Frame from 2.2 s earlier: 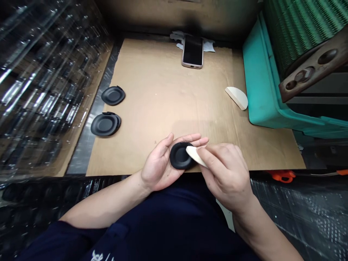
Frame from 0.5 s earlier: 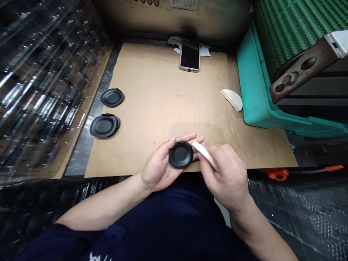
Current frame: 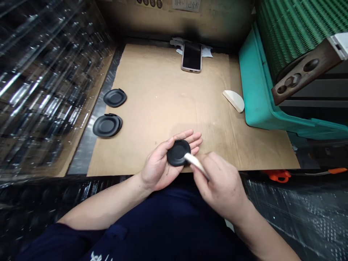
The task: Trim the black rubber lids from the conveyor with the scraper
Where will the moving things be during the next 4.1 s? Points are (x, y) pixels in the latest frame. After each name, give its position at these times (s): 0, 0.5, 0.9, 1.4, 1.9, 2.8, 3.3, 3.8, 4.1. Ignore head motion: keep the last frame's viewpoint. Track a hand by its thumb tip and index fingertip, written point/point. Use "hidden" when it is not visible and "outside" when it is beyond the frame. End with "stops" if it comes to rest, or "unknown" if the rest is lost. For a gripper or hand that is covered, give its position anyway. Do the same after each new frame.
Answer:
white half-moon scraper: (197, 165) (180, 171) (185, 163) (213, 168) (223, 144) stops
black rubber lid: (178, 153) (180, 154) (179, 155) (180, 160) (187, 156) (154, 113) (117, 97) (122, 76) (126, 76)
left hand: (175, 137)/(193, 133) (173, 136)/(195, 141) (173, 136)/(194, 142) (176, 145)/(190, 135) (193, 166)/(193, 140) (158, 119)/(158, 101) (124, 102)/(116, 91) (131, 79)/(117, 73) (137, 78)/(119, 65)
right hand: (197, 161)/(193, 158) (183, 172)/(179, 167) (186, 170)/(182, 166) (207, 169)/(205, 164) (217, 142)/(219, 139) (219, 145)/(218, 141) (220, 145)/(219, 142) stops

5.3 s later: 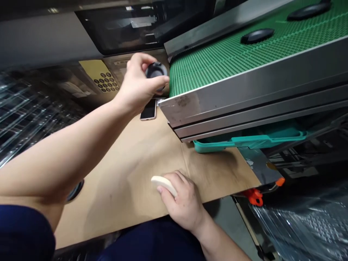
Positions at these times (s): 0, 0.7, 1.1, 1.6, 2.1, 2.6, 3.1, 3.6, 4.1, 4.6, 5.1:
white half-moon scraper: (165, 185) (168, 183) (126, 214) (128, 214) (122, 209) (119, 219) (122, 213) (135, 211) (131, 221) (125, 218) (124, 205)
black rubber lid: (157, 76) (124, 199) (118, 203) (121, 204) (113, 209) (113, 206) (110, 206) (115, 204) (115, 204) (115, 205) (108, 211)
left hand: (168, 81)/(158, 67) (121, 184)/(140, 176) (116, 186)/(136, 180) (119, 190)/(138, 175) (111, 184)/(126, 195) (104, 184)/(129, 193) (105, 186)/(125, 191) (117, 188)/(128, 183) (118, 185)/(128, 186) (115, 185)/(126, 189) (104, 187)/(124, 194)
right hand: (163, 188)/(161, 183) (164, 186)/(165, 180) (130, 215)/(125, 207) (128, 214)/(128, 207) (119, 216)/(117, 208) (119, 219)/(118, 212) (119, 219)/(120, 210) (134, 209)/(135, 204) (130, 221)/(131, 217) (122, 224)/(122, 215) (120, 209)/(122, 200)

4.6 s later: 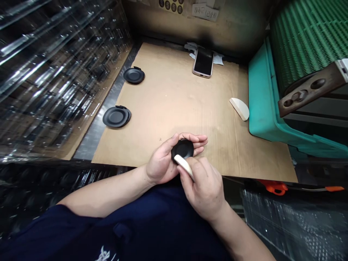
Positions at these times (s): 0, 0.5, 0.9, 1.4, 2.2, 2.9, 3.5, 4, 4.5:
white half-moon scraper: (184, 165) (190, 154) (184, 159) (185, 178) (172, 177) (192, 165) (183, 186) (218, 193) (192, 195)
left hand: (177, 132)/(196, 141) (172, 130)/(200, 145) (172, 128)/(202, 145) (168, 126)/(197, 142) (166, 125)/(197, 144) (181, 138)/(201, 136) (181, 135)/(202, 136) (171, 127)/(209, 140) (178, 136)/(206, 140)
right hand: (181, 169)/(180, 161) (187, 157)/(188, 149) (183, 163)/(182, 156) (186, 185)/(184, 179) (175, 186)/(161, 171) (195, 176)/(184, 160) (192, 190)/(176, 175) (207, 193)/(213, 178) (185, 194)/(180, 179)

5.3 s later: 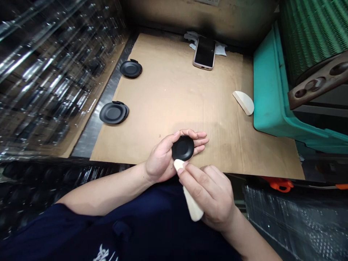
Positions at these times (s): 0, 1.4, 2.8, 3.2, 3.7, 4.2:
white half-moon scraper: (189, 192) (190, 186) (202, 171) (203, 171) (200, 174) (207, 180)
black rubber lid: (183, 148) (183, 152) (184, 155) stops
left hand: (180, 130)/(195, 137) (170, 122)/(201, 146) (184, 135)/(207, 137) (188, 136)/(209, 143) (190, 137)/(210, 145) (184, 131)/(208, 141)
right hand: (192, 187)/(181, 172) (188, 181)/(177, 167) (202, 167)/(192, 151) (206, 168)/(195, 152) (202, 170)/(190, 155) (201, 173)/(195, 158)

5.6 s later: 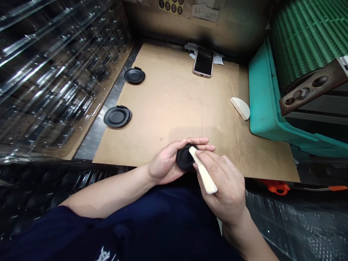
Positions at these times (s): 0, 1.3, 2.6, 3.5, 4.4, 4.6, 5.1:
white half-moon scraper: (203, 171) (189, 177) (170, 191) (190, 182) (189, 175) (193, 172) (196, 180)
left hand: (186, 139)/(208, 141) (183, 138)/(203, 135) (171, 125)/(197, 145) (171, 127)/(196, 151) (169, 126)/(194, 150) (169, 126)/(194, 150) (166, 125)/(194, 150)
right hand: (203, 169)/(196, 153) (194, 175)/(183, 159) (177, 188)/(161, 174) (181, 176)/(180, 161) (184, 173)/(180, 158) (187, 170)/(181, 156) (186, 176)/(185, 160)

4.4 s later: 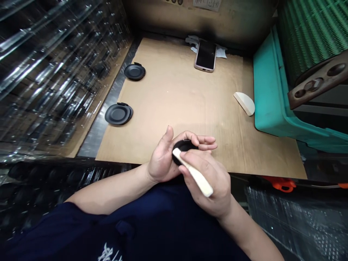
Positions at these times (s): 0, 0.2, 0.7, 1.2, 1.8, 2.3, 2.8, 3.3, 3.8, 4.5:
white half-moon scraper: (193, 173) (197, 169) (200, 178) (209, 169) (200, 191) (206, 180) (237, 161) (227, 151) stops
black rubber lid: (185, 151) (185, 152) (186, 152) (183, 148) (186, 151) (186, 152) (188, 159) (163, 142) (147, 142) (123, 113)
left hand: (172, 123)/(197, 147) (171, 123)/(198, 147) (168, 121)/(198, 147) (182, 130)/(194, 140) (180, 127)/(207, 134) (185, 135)/(209, 133) (199, 173)/(181, 114) (171, 140)/(174, 142) (152, 145)/(153, 123) (131, 117)/(119, 92)
right hand: (188, 170)/(183, 155) (190, 168)/(184, 153) (190, 174)/(189, 157) (199, 170)/(198, 157) (193, 187)/(189, 172) (198, 177)/(196, 162) (223, 159)/(229, 147) (217, 150)/(218, 141) stops

